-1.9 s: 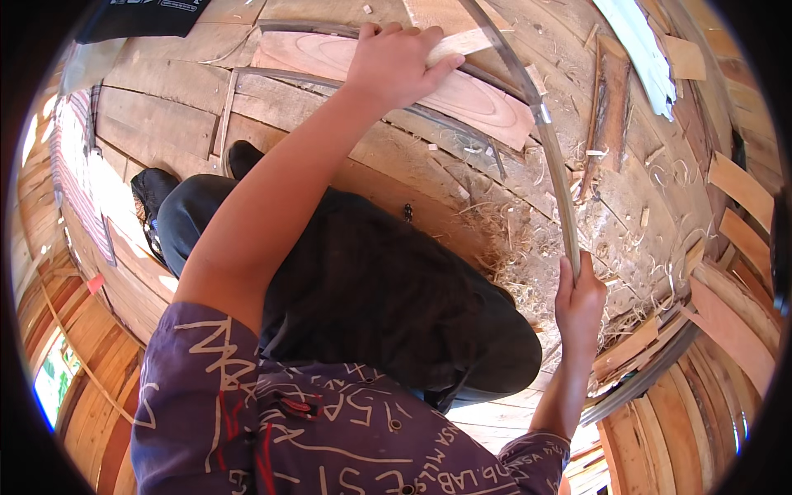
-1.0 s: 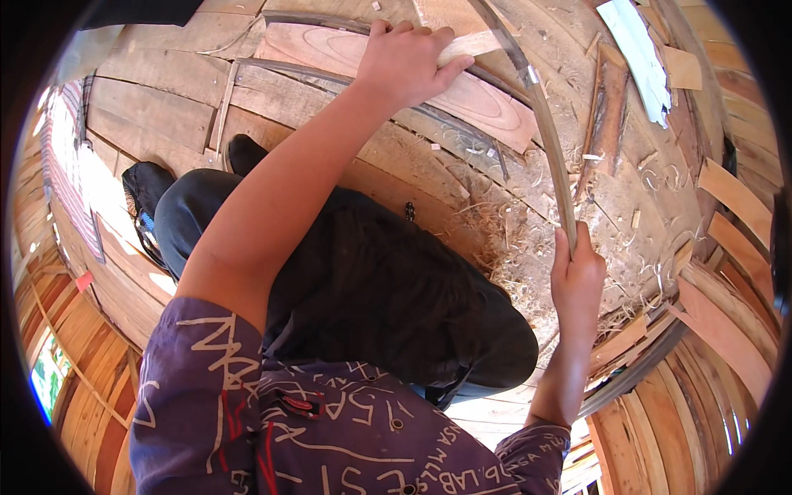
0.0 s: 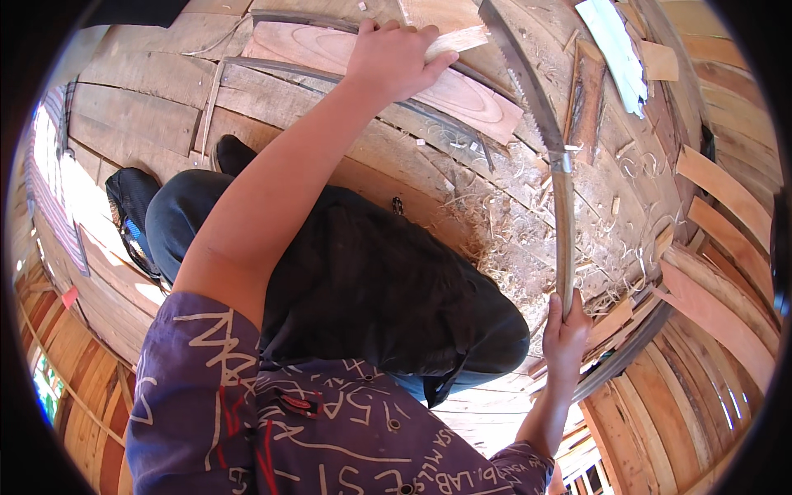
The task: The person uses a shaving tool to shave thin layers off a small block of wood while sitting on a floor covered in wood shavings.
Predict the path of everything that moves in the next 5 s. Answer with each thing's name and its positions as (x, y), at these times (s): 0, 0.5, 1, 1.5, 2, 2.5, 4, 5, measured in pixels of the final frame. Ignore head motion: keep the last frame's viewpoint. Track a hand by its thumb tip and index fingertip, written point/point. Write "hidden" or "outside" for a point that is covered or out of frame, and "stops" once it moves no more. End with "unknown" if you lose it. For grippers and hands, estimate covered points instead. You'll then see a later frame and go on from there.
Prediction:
long-handled blade tool: (561, 162) (539, 133) (507, 26) (543, 152) (510, 72) (568, 118) (553, 158) (552, 159)
right hand: (554, 294)/(558, 296) (550, 272)/(555, 272) (535, 167)/(541, 167) (545, 276)/(550, 278) (539, 213)/(546, 215) (562, 251)/(563, 254) (546, 273)/(548, 281) (547, 273)/(548, 282)

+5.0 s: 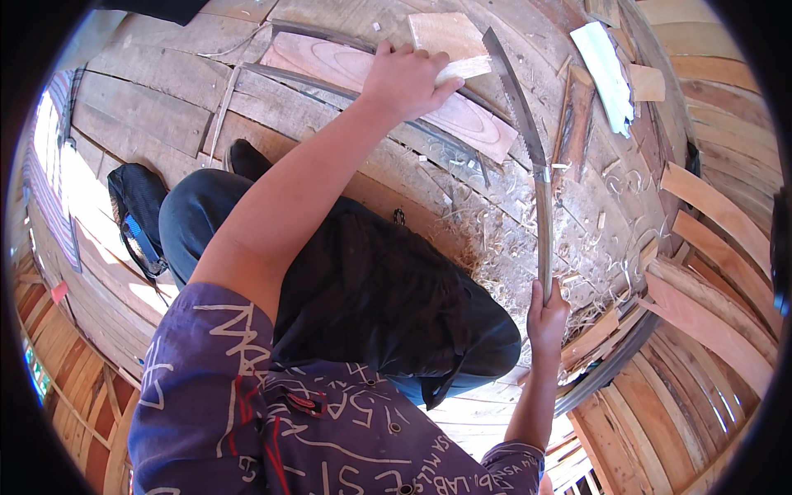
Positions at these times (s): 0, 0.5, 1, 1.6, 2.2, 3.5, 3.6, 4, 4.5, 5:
long-handled blade tool: (542, 176) (537, 177) (482, 48) (535, 181) (531, 178) (511, 40) (518, 47) (540, 171) stops
right hand: (536, 281)/(538, 290) (533, 285)/(536, 292) (511, 165)/(519, 169) (527, 288)/(530, 294) (526, 286)/(530, 289) (524, 167)/(529, 172) (529, 174)/(533, 179) (534, 282)/(537, 288) stops

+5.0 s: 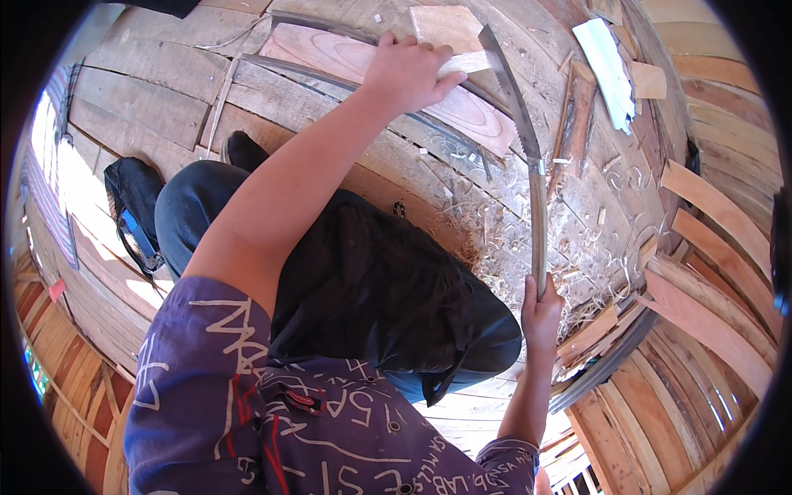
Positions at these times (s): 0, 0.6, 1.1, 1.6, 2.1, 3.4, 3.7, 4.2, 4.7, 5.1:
long-handled blade tool: (536, 167) (535, 168) (533, 165) (509, 92) (567, 99) (513, 148) (514, 144) (512, 125) (501, 92) (540, 142)
right hand: (529, 278)/(533, 282) (528, 275)/(530, 284) (529, 276)/(532, 283) (520, 214)/(524, 217) (550, 220)/(544, 224) (514, 233)/(515, 231) (517, 233)/(518, 232) (520, 222)/(521, 222) (512, 195)/(515, 195) (532, 235)/(533, 234)

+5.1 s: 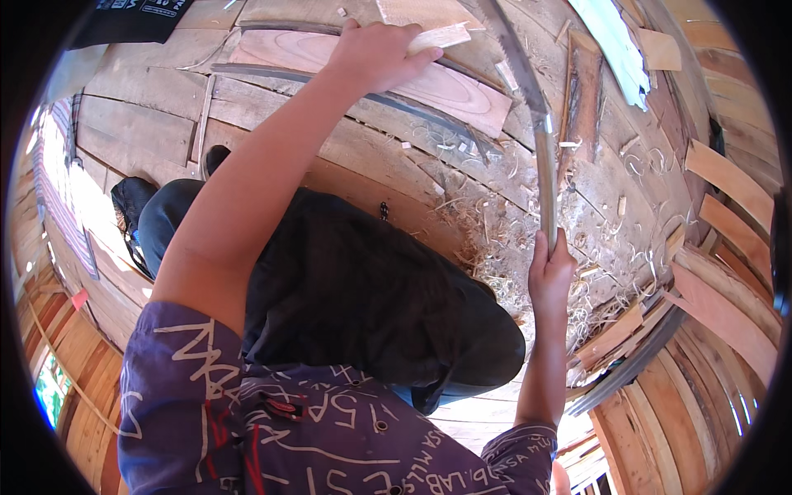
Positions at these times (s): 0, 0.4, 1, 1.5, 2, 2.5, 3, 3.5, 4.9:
long-handled blade tool: (543, 125) (518, 134) (506, 117) (493, 33) (521, 141) (509, 118) (538, 69) (523, 139) (534, 132)
right hand: (539, 231)/(542, 230) (525, 236)/(529, 237) (518, 223)/(523, 222) (524, 155)/(529, 153) (527, 239)/(531, 239) (519, 226)/(523, 227) (543, 190)/(545, 193) (528, 238)/(533, 239) (534, 237)/(538, 240)

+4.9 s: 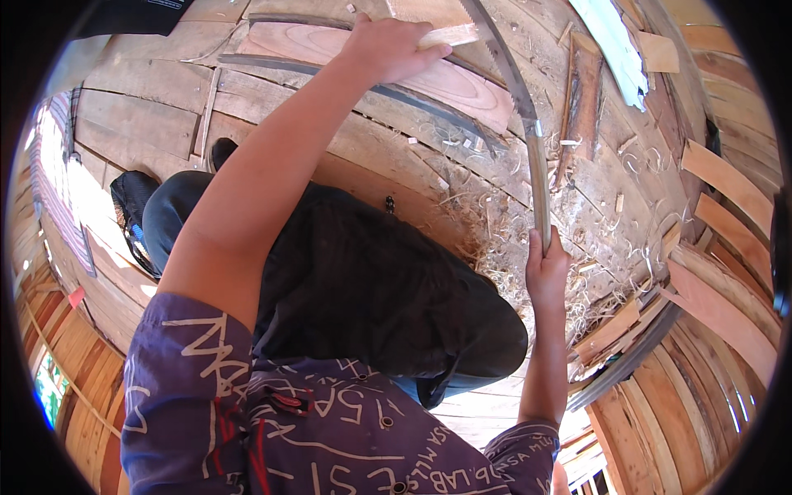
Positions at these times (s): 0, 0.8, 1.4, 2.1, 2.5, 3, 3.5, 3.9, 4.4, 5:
long-handled blade tool: (533, 129) (521, 129) (514, 119) (578, 70) (574, 109) (509, 97) (487, 91) (476, 89) (532, 85) (513, 99)
small pale wood block: (447, 37) (444, 36) (442, 37) (439, 33) (353, 49) (313, 117) (348, 111) (363, 107) (374, 103) (378, 122)
left hand: (444, 50)/(423, 28) (442, 49)/(423, 27) (442, 50)/(422, 31) (435, 48)/(420, 26) (380, 63)/(358, 40) (345, 122)/(319, 92) (347, 107)/(342, 81) (357, 106)/(358, 80) (366, 112)/(370, 84) (351, 130)/(364, 99)
right hand: (534, 231)/(537, 234) (522, 227)/(525, 228) (520, 223)/(526, 219) (554, 201)/(554, 203) (553, 228)/(558, 235) (516, 209)/(530, 221) (503, 205)/(520, 214) (498, 193)/(519, 205) (518, 192)/(529, 203) (506, 189)/(510, 192)

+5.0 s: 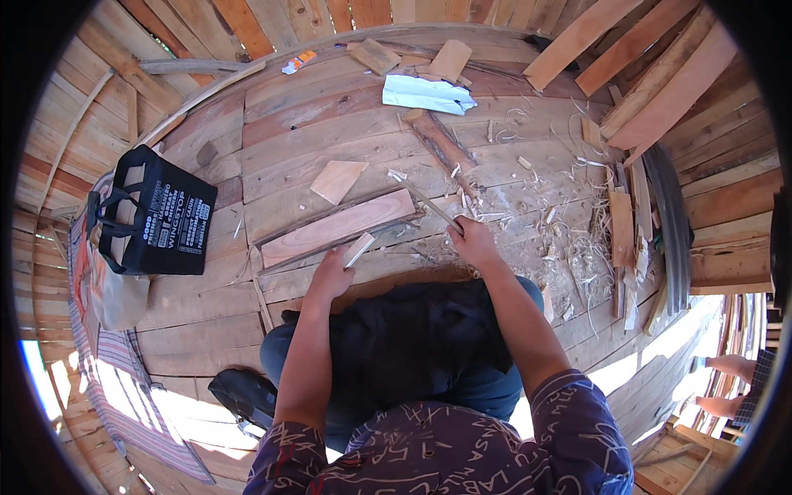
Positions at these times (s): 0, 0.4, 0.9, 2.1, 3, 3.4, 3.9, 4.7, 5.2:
long-handled blade tool: (408, 186) (390, 185) (389, 181) (379, 183) (274, 56) (404, 15) (394, 16) (386, 59) (391, 85)
small pale wood block: (356, 250) (364, 261) (354, 238) (332, 220) (379, 220) stops
flat pale wood offcut: hidden hidden hidden (646, 256) (646, 256) (646, 256) (639, 262) (639, 288) (635, 292)
left hand: (352, 269)/(346, 249) (357, 282)/(356, 260) (347, 256)/(345, 237) (320, 234)/(319, 213) (384, 251)/(366, 227) (378, 231)/(376, 239) (370, 252)/(367, 248) (363, 247)/(361, 253) (372, 249)/(372, 250)
right hand: (449, 229)/(455, 229) (440, 232)/(447, 232) (437, 229)/(444, 230) (433, 230)/(439, 231) (414, 225)/(430, 181) (610, 270)/(619, 268) (630, 276)/(638, 279) (635, 304)/(637, 307) (629, 309)/(638, 307)

